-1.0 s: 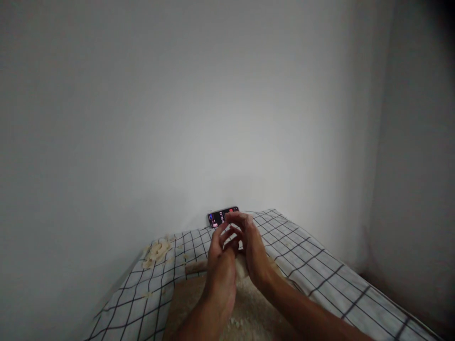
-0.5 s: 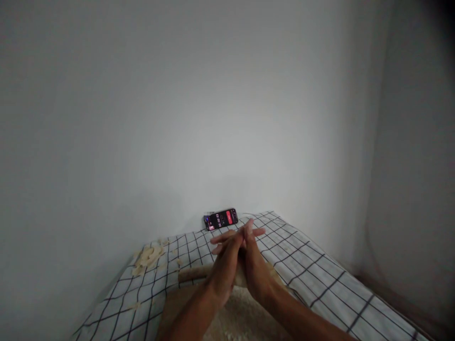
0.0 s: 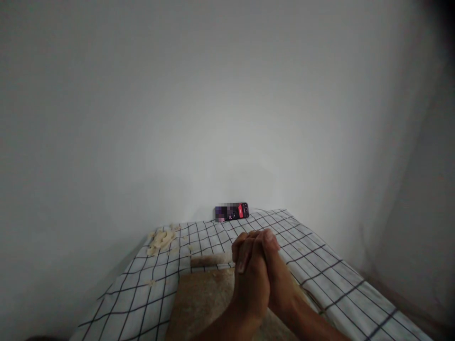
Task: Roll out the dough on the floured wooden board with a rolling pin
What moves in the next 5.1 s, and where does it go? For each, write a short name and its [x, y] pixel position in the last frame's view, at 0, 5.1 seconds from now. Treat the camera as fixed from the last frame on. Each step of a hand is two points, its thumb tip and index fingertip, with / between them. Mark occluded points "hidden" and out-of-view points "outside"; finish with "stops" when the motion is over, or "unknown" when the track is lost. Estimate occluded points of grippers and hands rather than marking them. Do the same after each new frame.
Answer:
left hand: [266, 232]/[275, 250] [281, 231]/[273, 250]

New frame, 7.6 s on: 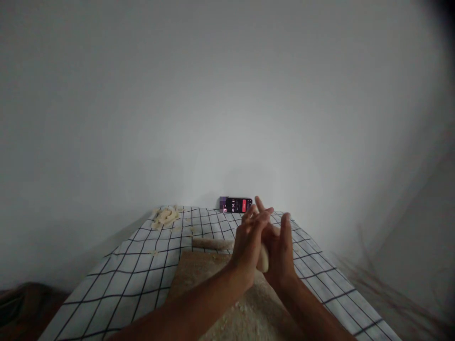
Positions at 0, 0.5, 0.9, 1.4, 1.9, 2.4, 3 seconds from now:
pale lump of dough: [262, 259] [270, 259] [218, 244] [187, 224] [182, 221] stops
left hand: [266, 207]/[265, 207] [285, 234]/[282, 250] [231, 216]/[216, 237] [193, 198]/[189, 217] [186, 196]/[184, 213] stops
right hand: [285, 211]/[249, 210] [287, 219]/[268, 204] [263, 210]/[254, 221] [243, 321]/outside [229, 273]/[218, 291] [212, 245]/[205, 253] [256, 268]/[242, 297]

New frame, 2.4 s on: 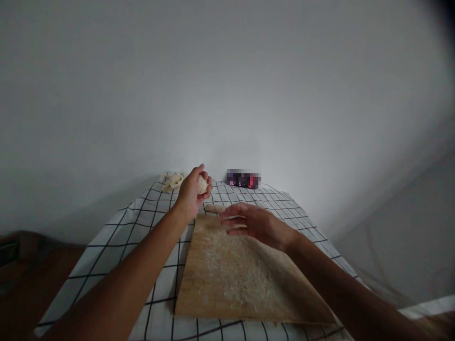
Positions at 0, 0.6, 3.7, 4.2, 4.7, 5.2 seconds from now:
pale lump of dough: [202, 184] [203, 183] [230, 196] [241, 201] [251, 207] [250, 236]
left hand: [208, 161]/[202, 176] [210, 161]/[203, 175] [244, 188]/[236, 190] unknown
right hand: [238, 207]/[226, 215] [281, 229]/[261, 252] [268, 235]/[269, 246] [257, 203]/[252, 209] [256, 204]/[255, 212] [258, 202]/[257, 208]

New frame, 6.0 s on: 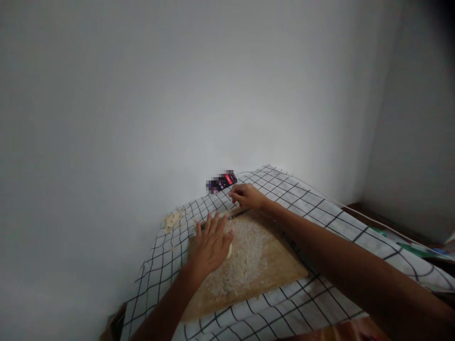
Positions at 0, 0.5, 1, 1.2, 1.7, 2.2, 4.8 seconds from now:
left hand: [226, 233]/[226, 219] [226, 247]/[225, 243] [224, 235]/[223, 242] [226, 233]/[223, 241] [224, 235]/[224, 235] unknown

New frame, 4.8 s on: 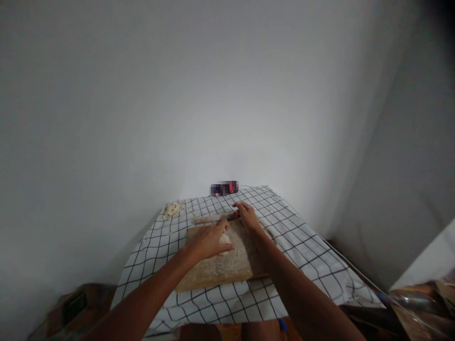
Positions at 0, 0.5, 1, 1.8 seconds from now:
pale lump of dough: [224, 242] [208, 255] [212, 256] [217, 257]
left hand: [232, 246]/[230, 231] [214, 254]/[216, 250] [228, 234]/[228, 235] [220, 268]/[222, 245]

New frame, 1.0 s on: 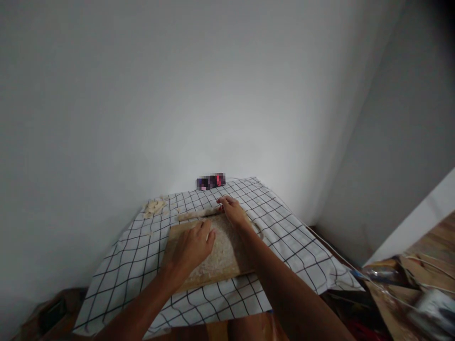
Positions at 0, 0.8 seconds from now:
left hand: [213, 231]/[213, 232] [204, 268]/[207, 244]

